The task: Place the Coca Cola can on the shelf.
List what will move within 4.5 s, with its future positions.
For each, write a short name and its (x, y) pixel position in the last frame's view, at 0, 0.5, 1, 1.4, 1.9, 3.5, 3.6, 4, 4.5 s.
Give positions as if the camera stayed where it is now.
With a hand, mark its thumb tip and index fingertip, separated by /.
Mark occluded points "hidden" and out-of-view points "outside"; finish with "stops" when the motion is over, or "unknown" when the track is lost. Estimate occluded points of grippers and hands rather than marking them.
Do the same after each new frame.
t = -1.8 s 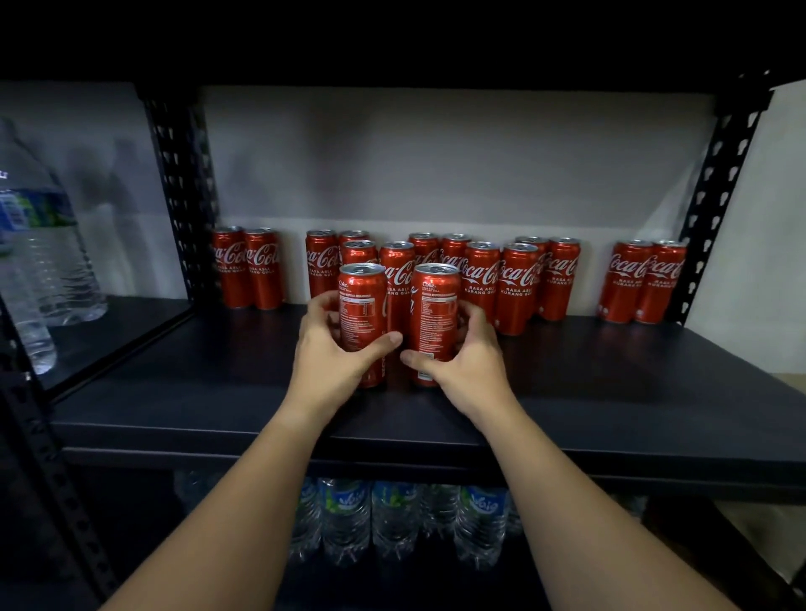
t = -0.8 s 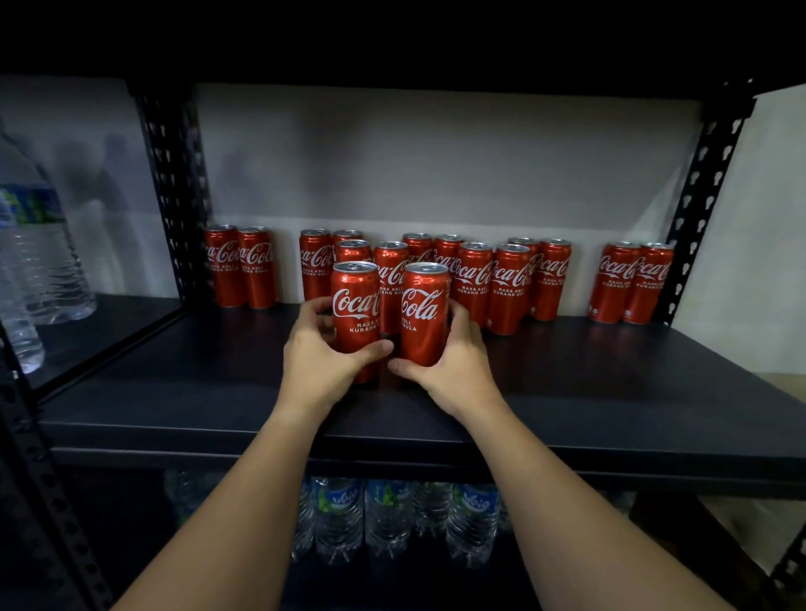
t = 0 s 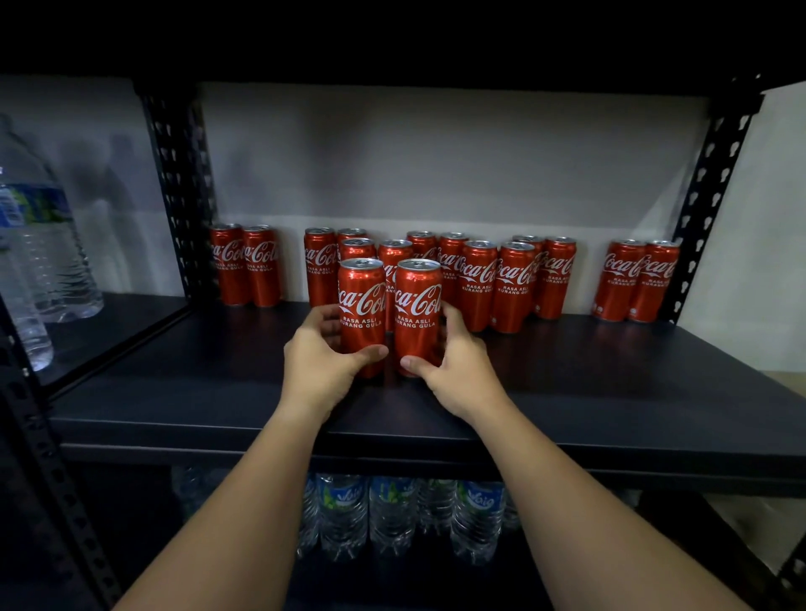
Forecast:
red Coca-Cola can: (363, 316) (305, 304) (247, 286) (243, 277) (248, 277) (241, 282) stops
red Coca-Cola can: (418, 316) (361, 306) (296, 289) (284, 279) (287, 278) (278, 282) stops
left hand: (388, 349)/(347, 308) (325, 334)/(294, 303) (263, 316)/(237, 287) (258, 309)/(236, 285) (262, 308)/(240, 282) outside outside outside outside
right hand: (400, 360)/(436, 300) (348, 347)/(380, 294) (282, 326)/(309, 285) (268, 317)/(293, 283) (270, 315)/(296, 283) outside outside outside outside

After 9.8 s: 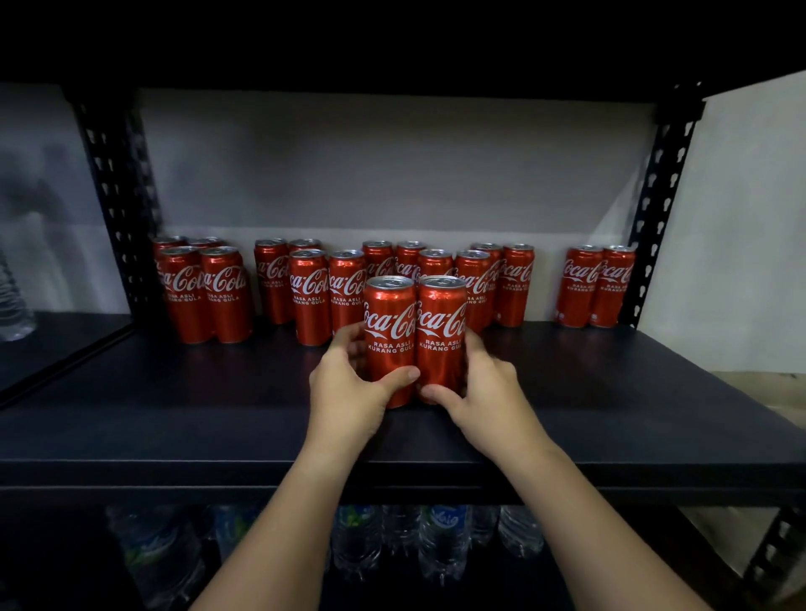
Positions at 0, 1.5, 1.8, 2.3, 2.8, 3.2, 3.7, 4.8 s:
red Coca-Cola can: (390, 341) (374, 314) stops
red Coca-Cola can: (441, 340) (415, 314) stops
left hand: (419, 370)/(373, 324) (388, 353)/(326, 316) (402, 392)/(380, 386) outside outside outside outside outside/(504, 486)
right hand: (420, 389)/(454, 321) (408, 366)/(454, 317) (433, 405)/(479, 350) outside outside outside outside outside/(605, 496)

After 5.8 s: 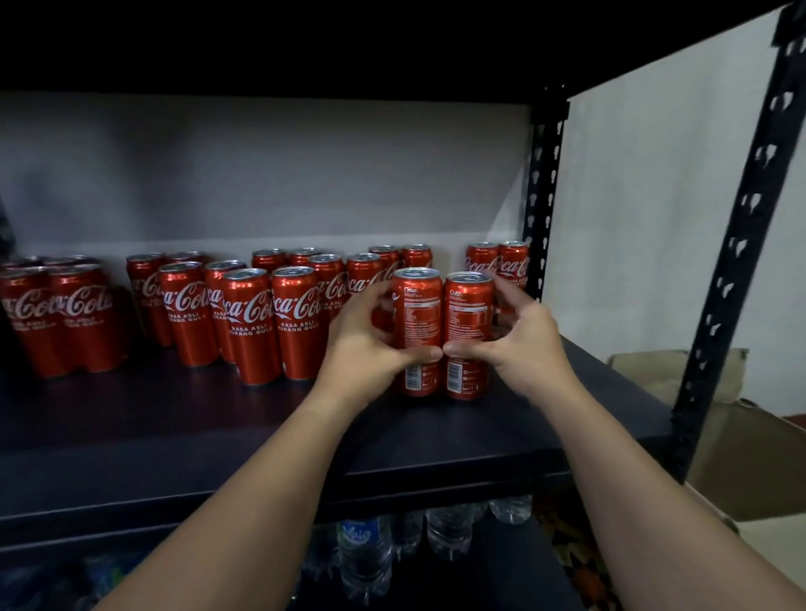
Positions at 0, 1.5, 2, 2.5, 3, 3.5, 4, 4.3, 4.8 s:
red Coca-Cola can: (418, 331) (419, 325) (419, 325) (419, 323) (420, 322) (421, 321) (426, 315) (431, 309) (440, 299)
red Coca-Cola can: (467, 335) (464, 324) (464, 322) (462, 321) (462, 320) (465, 318) (467, 313) (471, 307) (477, 297)
left hand: (440, 353)/(398, 279) (432, 354)/(397, 313) (433, 354)/(395, 320) (430, 358)/(400, 323) (425, 363)/(401, 323) (422, 357)/(401, 324) (426, 350)/(411, 327) (432, 344)/(416, 321) (439, 331)/(424, 314)
right hand: (444, 350)/(480, 268) (449, 350)/(491, 299) (450, 352)/(491, 299) (452, 360)/(494, 305) (451, 365)/(489, 302) (457, 357)/(484, 302) (462, 349)/(484, 305) (465, 341)/(483, 300) (472, 329)/(488, 294)

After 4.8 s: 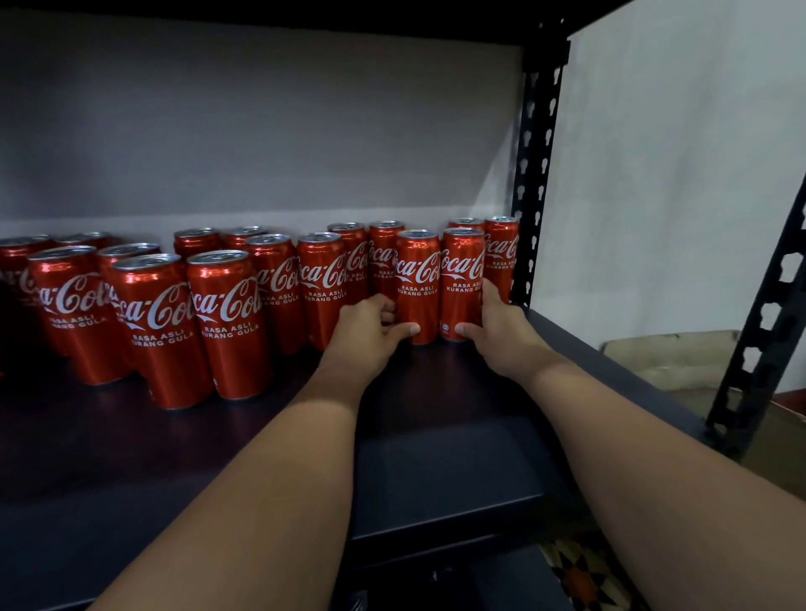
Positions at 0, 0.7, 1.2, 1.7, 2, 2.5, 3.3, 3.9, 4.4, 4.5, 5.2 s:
red Coca-Cola can: (417, 287) (406, 263) stops
red Coca-Cola can: hidden hidden outside outside outside outside outside hidden outside (15, 504) (104, 464)
red Coca-Cola can: hidden hidden outside outside outside outside outside hidden (308, 512) (315, 485) (332, 442)
left hand: (416, 326)/(397, 305) (421, 398)/(401, 376) outside outside outside outside outside (229, 526)/(15, 429) (279, 366)/(155, 292) (283, 360)/(165, 290) (278, 413)/(200, 337)
right hand: (455, 323)/(473, 280) (471, 385)/(499, 317) outside outside outside outside outside (296, 559)/(455, 399) (335, 369)/(439, 290) (331, 370)/(437, 289) (341, 428)/(420, 321)

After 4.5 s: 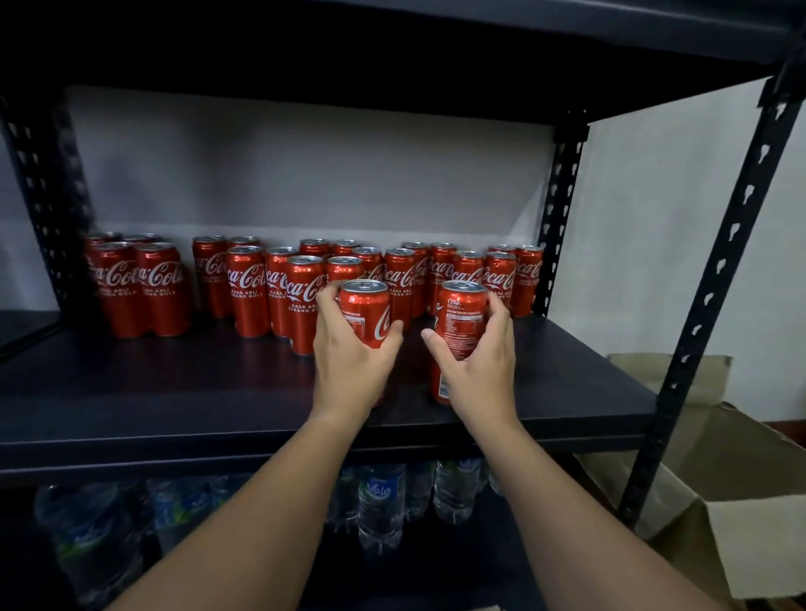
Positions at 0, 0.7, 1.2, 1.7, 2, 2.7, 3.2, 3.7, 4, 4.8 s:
red Coca-Cola can: (364, 338) (366, 340) (383, 336) (388, 335) (391, 334) (408, 322) (422, 309) stops
red Coca-Cola can: (458, 341) (453, 341) (448, 338) (446, 336) (445, 333) (450, 322) (459, 308) stops
left hand: (401, 321)/(344, 277) (392, 351)/(348, 306) (397, 369)/(368, 326) (408, 376)/(374, 332) (407, 376)/(377, 333) (414, 360)/(398, 327) (428, 341)/(411, 321) (432, 338)/(418, 320) (432, 339)/(417, 319) (427, 363)/(401, 345)
right hand: (426, 329)/(487, 290) (423, 367)/(474, 310) (421, 387)/(471, 307) (418, 379)/(472, 307) (424, 374)/(475, 307) (436, 354)/(466, 315) (448, 340)/(474, 309) (449, 333)/(476, 304) (450, 333)/(474, 302) (457, 366)/(480, 333)

